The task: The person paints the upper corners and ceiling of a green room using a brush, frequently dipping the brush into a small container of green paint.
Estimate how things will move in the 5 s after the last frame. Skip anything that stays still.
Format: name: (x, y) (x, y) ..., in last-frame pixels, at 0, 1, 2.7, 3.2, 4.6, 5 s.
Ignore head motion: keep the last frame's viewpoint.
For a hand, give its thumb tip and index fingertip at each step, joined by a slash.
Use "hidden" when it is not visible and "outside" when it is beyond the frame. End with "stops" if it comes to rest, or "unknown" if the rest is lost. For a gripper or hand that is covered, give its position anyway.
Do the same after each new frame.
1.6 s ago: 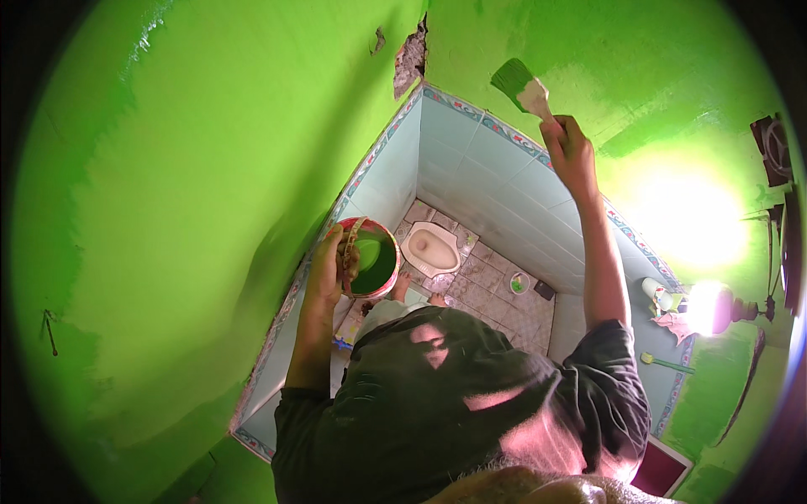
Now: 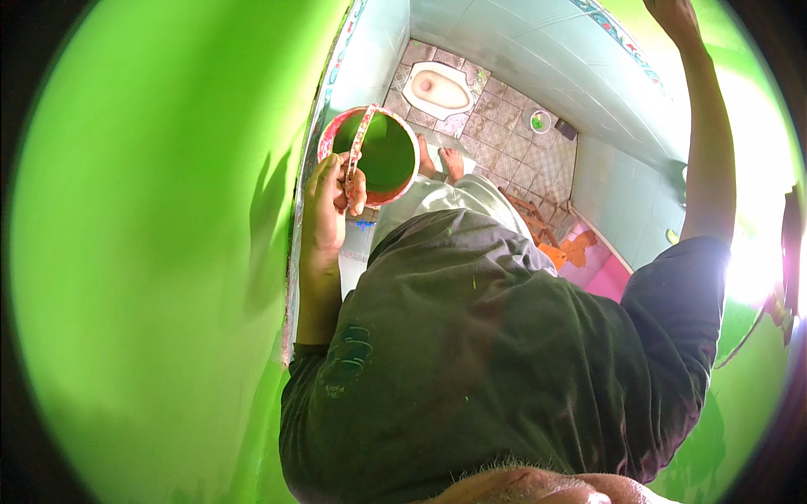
small red-rimmed paint bucket: (371, 156) (365, 182) (376, 185) (361, 223) (332, 282) (331, 271)
left hand: (330, 159)/(359, 157) (343, 146)/(372, 166) (334, 154)/(363, 167) (310, 211)/(340, 210) (288, 289)/(317, 282) (279, 284)/(305, 279)

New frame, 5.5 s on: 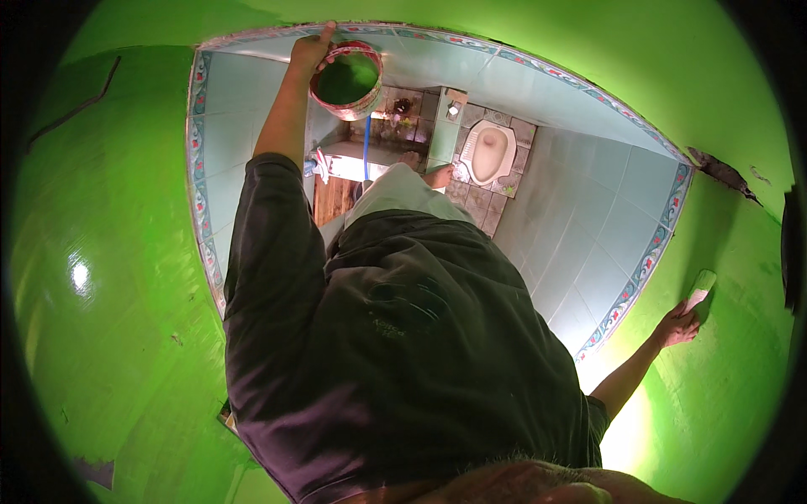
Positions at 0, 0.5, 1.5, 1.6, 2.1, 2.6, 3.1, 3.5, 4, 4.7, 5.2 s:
small red-rimmed paint bucket: (347, 81) (349, 81) (358, 78) (357, 77) (350, 74) (299, 112) (229, 198) (196, 239) (192, 257) (199, 269) (190, 275)
paintbrush with pale handle: (697, 295) (701, 295) (534, 154) (519, 139) (448, 113) (346, 74) (212, 126) (172, 203) (193, 212) (215, 221) (195, 226)
left hand: (335, 22)/(335, 48) (338, 22)/(338, 47) (356, 20)/(353, 47) (358, 21)/(355, 43) (358, 15)/(356, 35) (282, 71)/(300, 84) (192, 182)/(204, 175) (164, 247)/(172, 231) (151, 259)/(160, 246) (154, 271)/(164, 257) (157, 286)/(165, 274)
right hand: (685, 299)/(692, 308) (686, 299)/(692, 309) (531, 170)/(543, 170) (513, 162)/(526, 163) (447, 130)/(464, 122) (359, 97)/(378, 92) (236, 112)/(239, 107) (178, 177)/(172, 176) (211, 206)/(213, 206) (206, 219)/(211, 208) (186, 202)/(200, 203)

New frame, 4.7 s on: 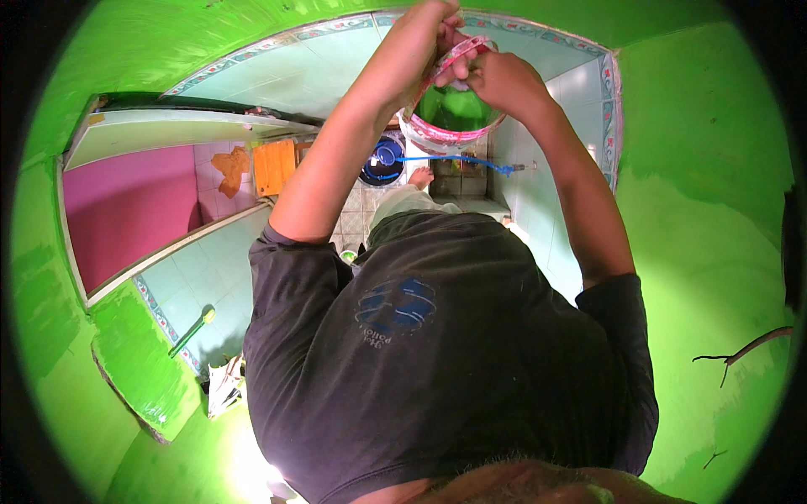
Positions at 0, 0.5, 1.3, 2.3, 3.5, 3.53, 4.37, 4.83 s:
small red-rimmed paint bucket: (453, 106) (435, 80) (425, 74) (390, 98) (340, 118) (341, 117) (360, 125) (356, 126)
paintbrush with pale handle: (460, 84) (476, 70) (477, 59) hidden hidden hidden hidden hidden
left hand: (449, 7)/(466, 32) outside/(428, 18) outside/(408, 10) (343, 34)/(364, 45) (298, 77)/(306, 84) (299, 77)/(308, 84) (319, 85)/(327, 92) (322, 91)/(330, 96)
right hand: (469, 76)/(474, 77) (520, 77)/(515, 96) (510, 80)/(499, 84) unknown

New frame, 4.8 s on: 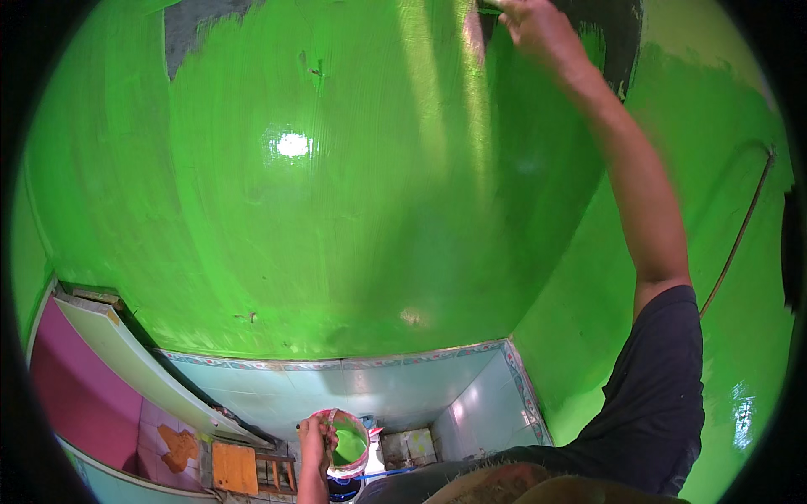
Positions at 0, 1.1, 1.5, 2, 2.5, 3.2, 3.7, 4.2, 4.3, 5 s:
small red-rimmed paint bucket: (343, 442) (348, 450) (349, 446) (357, 457) (343, 460) (344, 456) (336, 461) (342, 456) (344, 454) (343, 462)
paintbrush with pale handle: (494, 5) (477, 53) (470, 71) (485, 105) (604, 21) (625, 36) (637, 45) (624, 41) (621, 41) (597, 35)
left hand: (318, 415)/(322, 420) (321, 424)/(324, 428) (324, 421)/(328, 423) (331, 428)/(333, 431) (314, 436)/(320, 439) (312, 438)/(318, 439) (306, 438)/(311, 441) (313, 432)/(319, 434) (316, 432)/(323, 433) (313, 440)/(317, 443)
right hand: (512, 16)/(520, 17) outside (483, 111)/(481, 94) (514, 107)/(511, 101) (605, 14)/(619, 28) outside (644, 38)/(648, 43) outside outside/(581, 1) (599, 24)/(601, 31)

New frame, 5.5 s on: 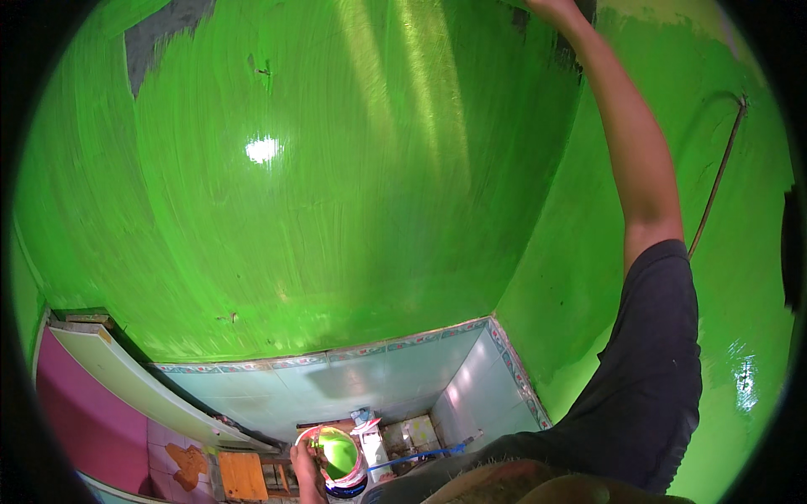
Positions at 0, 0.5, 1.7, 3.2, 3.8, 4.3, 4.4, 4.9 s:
small red-rimmed paint bucket: (333, 455) (333, 462) (332, 459) (331, 437) (348, 443) (332, 448) (339, 443) (341, 437)
paintbrush with pale handle: (571, 19) (586, 31) (587, 26) hidden (594, 95) (599, 56) (600, 48) (586, 68)
left hand: (302, 438)/(308, 442) (300, 440)/(305, 442) (307, 433)/(311, 435) (303, 418)/(308, 422) (317, 414)/(324, 418) (305, 425)/(311, 428) (312, 417)/(318, 422) (312, 417)/(318, 421)
right hand: outside (586, 29)/(594, 34) (604, 29)/(607, 30) (613, 31)/(615, 42) (608, 96)/(606, 101) (604, 36)/(605, 43) (610, 53)/(612, 52) (598, 64)/(599, 66)

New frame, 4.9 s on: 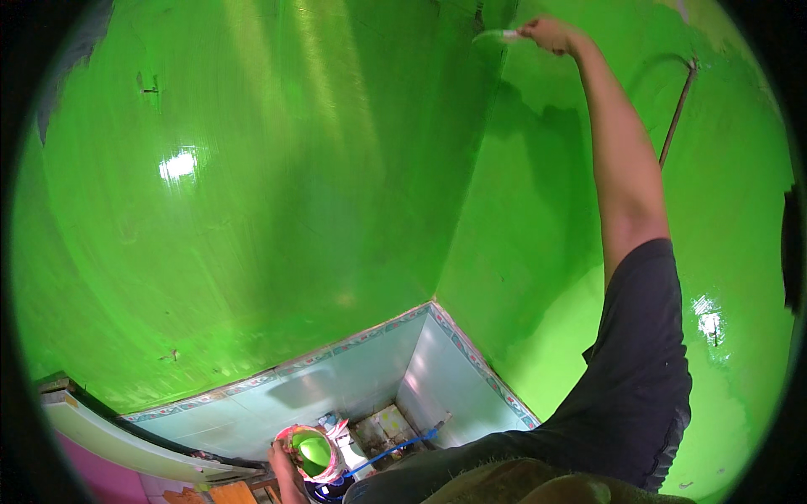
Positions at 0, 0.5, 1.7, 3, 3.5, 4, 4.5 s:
small red-rimmed paint bucket: (311, 454) (316, 464) (322, 469) (321, 446) (299, 454) (296, 460) (293, 451)
paintbrush with pale handle: (504, 35) (512, 1) (441, 12) (337, 405) (295, 413) (291, 416) (287, 419)
left hand: (277, 441)/(285, 442) (279, 447)/(287, 449) (287, 445)/(292, 448) (266, 408)/(286, 413) (226, 401)/(251, 403) (223, 404)/(247, 406) (224, 390)/(247, 394)
right hand: (518, 30)/(520, 32) (503, 6)/(501, 6) (451, 19)/(451, 18) (358, 396)/(357, 391) (301, 413)/(300, 407) (278, 420)/(275, 422) (289, 416)/(285, 410)

